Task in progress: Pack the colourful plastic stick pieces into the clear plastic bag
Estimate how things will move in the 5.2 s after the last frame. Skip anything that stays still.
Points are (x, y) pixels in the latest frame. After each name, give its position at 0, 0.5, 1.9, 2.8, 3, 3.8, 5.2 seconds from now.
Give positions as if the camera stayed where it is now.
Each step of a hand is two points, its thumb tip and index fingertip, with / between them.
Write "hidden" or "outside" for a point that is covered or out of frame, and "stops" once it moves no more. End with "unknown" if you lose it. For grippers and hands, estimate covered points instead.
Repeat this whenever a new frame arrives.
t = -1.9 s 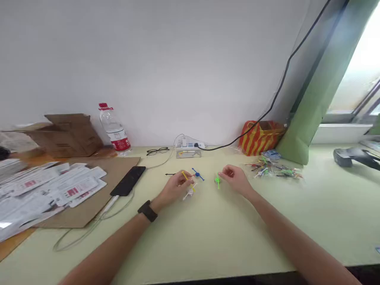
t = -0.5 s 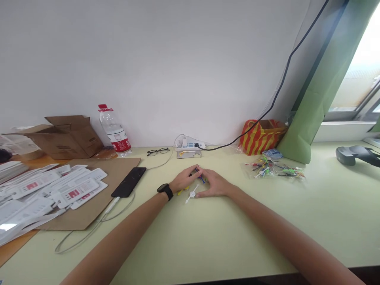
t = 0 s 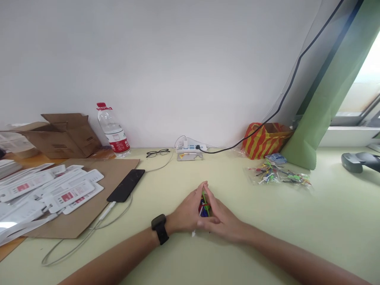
clear plastic bag: hidden hidden (199, 140) (203, 151) (199, 152) (205, 159) (209, 180)
green plastic stick piece: (205, 203) (210, 207) stops
blue plastic stick piece: (204, 212) (208, 219) (208, 216) stops
left hand: (217, 225)/(210, 184) (218, 212)/(222, 204) (198, 145)/(195, 147) (196, 154)/(194, 153) (188, 143)/(185, 144) (197, 160)/(195, 160) (215, 171)/(222, 161)
right hand: (199, 229)/(205, 185) (219, 166)/(221, 161) (215, 141)/(217, 140) (211, 146)/(211, 141) (213, 149)/(213, 145) (213, 141)/(213, 145) (207, 151)/(204, 147)

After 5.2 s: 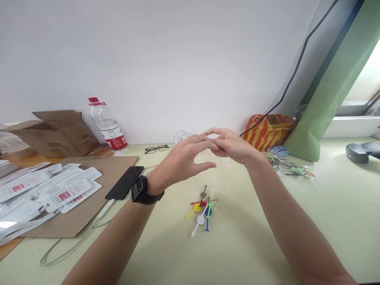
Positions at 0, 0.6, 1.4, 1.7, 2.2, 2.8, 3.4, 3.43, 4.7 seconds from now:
clear plastic bag: (208, 176) (210, 174) (209, 152) (212, 158) (209, 169) (202, 163) (185, 160) (185, 160) (187, 167)
black plastic stick piece: (203, 195) (203, 195) (203, 195) (203, 195) (203, 195) (203, 195) (203, 195) (203, 196) (209, 133)
left hand: (214, 166)/(222, 155) (213, 161)/(214, 164) (202, 143)/(199, 144) (213, 161)/(214, 159) (214, 210)/(222, 195) (213, 191)/(223, 184) (175, 155)/(179, 156) (175, 156)/(178, 156) (190, 155)/(191, 159)
right hand: (205, 145)/(202, 141) (205, 148)/(202, 142) (224, 161)/(195, 142) (224, 169)/(194, 147) (214, 187)/(183, 173) (213, 180)/(188, 167) (204, 194)/(199, 192) (205, 197)/(199, 195) (214, 130)/(211, 131)

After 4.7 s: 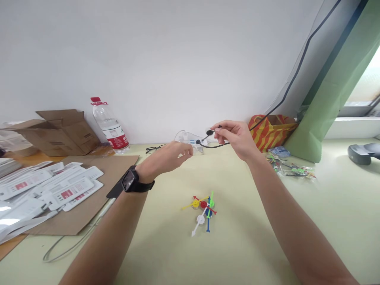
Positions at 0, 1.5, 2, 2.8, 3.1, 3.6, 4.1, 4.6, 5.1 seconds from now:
clear plastic bag: (187, 166) (193, 174) (182, 166) (192, 171) (197, 171) (197, 171) (190, 164) (191, 165) (198, 167)
black plastic stick piece: (210, 132) (192, 181) (180, 177) (190, 181) (197, 181) (199, 183) (193, 174) (188, 175) (198, 177)
yellow plastic stick piece: (195, 203) (195, 203) (195, 203) (200, 141) (205, 151) (197, 179) (192, 169) (190, 171) (200, 173)
green plastic stick piece: (211, 203) (211, 203) (211, 203) (211, 203) (211, 203) (211, 203) (212, 203) (207, 155) (201, 164)
left hand: (190, 155)/(191, 159) (192, 162)/(194, 167) (182, 155)/(182, 159) (196, 162)/(192, 165) (200, 164)/(196, 166) (197, 161)/(197, 166) (189, 154)/(189, 157) (190, 157)/(190, 162) (201, 158)/(202, 163)
right hand: (215, 129)/(212, 130) (206, 146)/(203, 147) (206, 196)/(206, 192) (207, 134)/(206, 139) (205, 144)/(206, 150) (212, 141)/(209, 148) (215, 198)/(208, 197) (217, 152)/(214, 151) (203, 150)/(198, 154)

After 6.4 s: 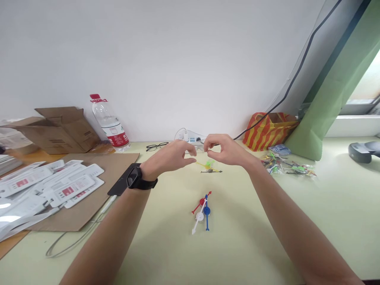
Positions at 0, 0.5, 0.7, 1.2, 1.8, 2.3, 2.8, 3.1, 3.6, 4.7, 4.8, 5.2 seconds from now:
clear plastic bag: (207, 161) (193, 161) (195, 160) (194, 165) (205, 169) (206, 172) (203, 167) (192, 164) (197, 163) (203, 164) (203, 165) (202, 170)
black plastic stick piece: (211, 171) (194, 171) (196, 169) (195, 173) (205, 178) (205, 182) (203, 178) (189, 176) (200, 174) (203, 175) (203, 175) (204, 180)
yellow plastic stick piece: (207, 166) (193, 166) (195, 166) (194, 169) (203, 174) (204, 177) (202, 173) (200, 172) (197, 171) (201, 172) (202, 172) (201, 177)
green plastic stick piece: (210, 164) (196, 165) (198, 165) (197, 168) (208, 172) (209, 175) (206, 172) (203, 170) (198, 166) (206, 168) (207, 168) (209, 176)
red plastic stick piece: (202, 202) (202, 202) (201, 201) (202, 187) (217, 144) (210, 154) (199, 167) (192, 163) (194, 167) (198, 168) (199, 168) (197, 173)
blue plastic stick piece: (207, 211) (207, 211) (206, 210) (205, 191) (217, 149) (211, 158) (209, 168) (195, 162) (198, 166) (202, 169) (203, 168) (201, 172)
white plastic stick piece: (199, 216) (199, 216) (199, 216) (199, 216) (199, 216) (199, 216) (199, 216) (199, 216) (192, 217) (209, 149) (211, 156) hidden
left hand: (196, 159)/(197, 158) (190, 151)/(190, 156) (190, 156)/(189, 161) (192, 158)/(192, 161) (201, 162)/(203, 167) (205, 164)/(206, 169) (200, 157)/(204, 163) (192, 152)/(195, 157) (193, 153)/(197, 156) (201, 157)/(203, 163) (202, 157)/(204, 163) (199, 157)/(200, 161)
right hand: (211, 153)/(208, 155) (207, 177)/(205, 179) (210, 207)/(209, 201) (208, 187)/(209, 188) (220, 147)/(227, 151) (216, 156)/(221, 160) (214, 155)/(218, 160) (198, 187)/(199, 189) (203, 222)/(202, 215) (217, 142)/(209, 147) (214, 151)/(207, 157) (209, 162)/(202, 151)

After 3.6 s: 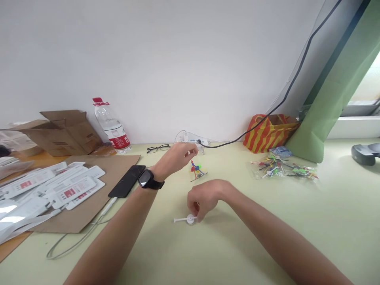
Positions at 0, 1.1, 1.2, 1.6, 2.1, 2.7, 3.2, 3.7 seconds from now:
clear plastic bag: (197, 165) (202, 166) (202, 167) (201, 172) (201, 188) (208, 199) (197, 206) (199, 211)
black plastic stick piece: (199, 176) (202, 178) (202, 177) (203, 182) (205, 194) (207, 212) (196, 228) (199, 233)
yellow plastic stick piece: (197, 173) (201, 174) (201, 174) (200, 179) (203, 191) (207, 209) (194, 220) (196, 224)
green plastic stick piece: (197, 169) (205, 170) (206, 170) (208, 177) (211, 188) (215, 202) (205, 213) (205, 215)
red plastic stick piece: (193, 169) (197, 171) (197, 170) (196, 176) (198, 188) (200, 205) (188, 211) (188, 215)
blue plastic stick piece: (197, 168) (201, 171) (201, 171) (200, 174) (202, 186) (206, 204) (194, 212) (195, 217)
white plastic stick piece: (191, 219) (208, 152) (209, 158) hidden hidden hidden (201, 212) (199, 215)
left hand: (192, 155)/(196, 158) (200, 159)/(202, 166) (201, 159)/(204, 165) (198, 160)/(199, 163) (205, 209)/(196, 168) (202, 194)/(205, 192) (202, 195)/(203, 198) (196, 188)/(196, 186)
right hand: (202, 225)/(201, 218) (216, 144)/(208, 149) (213, 153)/(206, 159) (209, 164)/(201, 153) (211, 188)/(212, 188) (210, 190)/(213, 163) (210, 189)/(210, 188) (210, 186)/(210, 187)

